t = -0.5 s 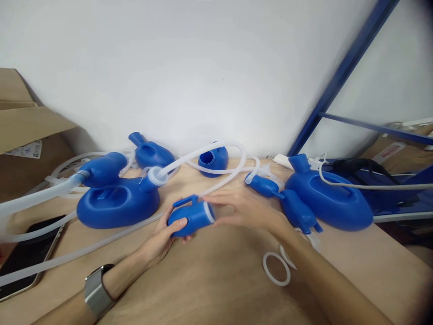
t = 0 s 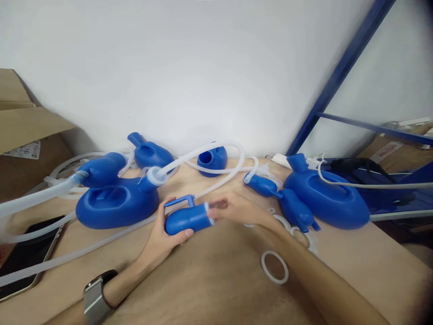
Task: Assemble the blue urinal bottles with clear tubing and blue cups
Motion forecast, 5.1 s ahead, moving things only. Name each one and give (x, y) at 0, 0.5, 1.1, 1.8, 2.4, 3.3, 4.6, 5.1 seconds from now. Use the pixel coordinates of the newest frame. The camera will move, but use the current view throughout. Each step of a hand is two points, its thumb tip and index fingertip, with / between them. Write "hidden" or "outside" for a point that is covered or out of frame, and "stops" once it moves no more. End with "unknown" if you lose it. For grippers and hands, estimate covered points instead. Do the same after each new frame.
blue cup with handle: (187, 218) (188, 216) (190, 221) (185, 219) (182, 218) (183, 230) (184, 225) (184, 224)
translucent round cup insert: hidden (247, 216) (221, 214) (211, 210) (204, 206) hidden hidden hidden
left hand: (193, 227)/(175, 199) (194, 222)/(175, 196) (195, 233)/(173, 197) (191, 225)/(175, 197) (189, 227)/(167, 197) (185, 234)/(172, 210) (193, 235)/(172, 200) (193, 235)/(170, 201)
right hand: (202, 215)/(205, 218) (249, 236)/(236, 199) (218, 228)/(198, 193) (205, 221)/(198, 183) (196, 207)/(199, 179) (195, 199)/(192, 187) (198, 208)/(186, 196) (196, 208)/(185, 197)

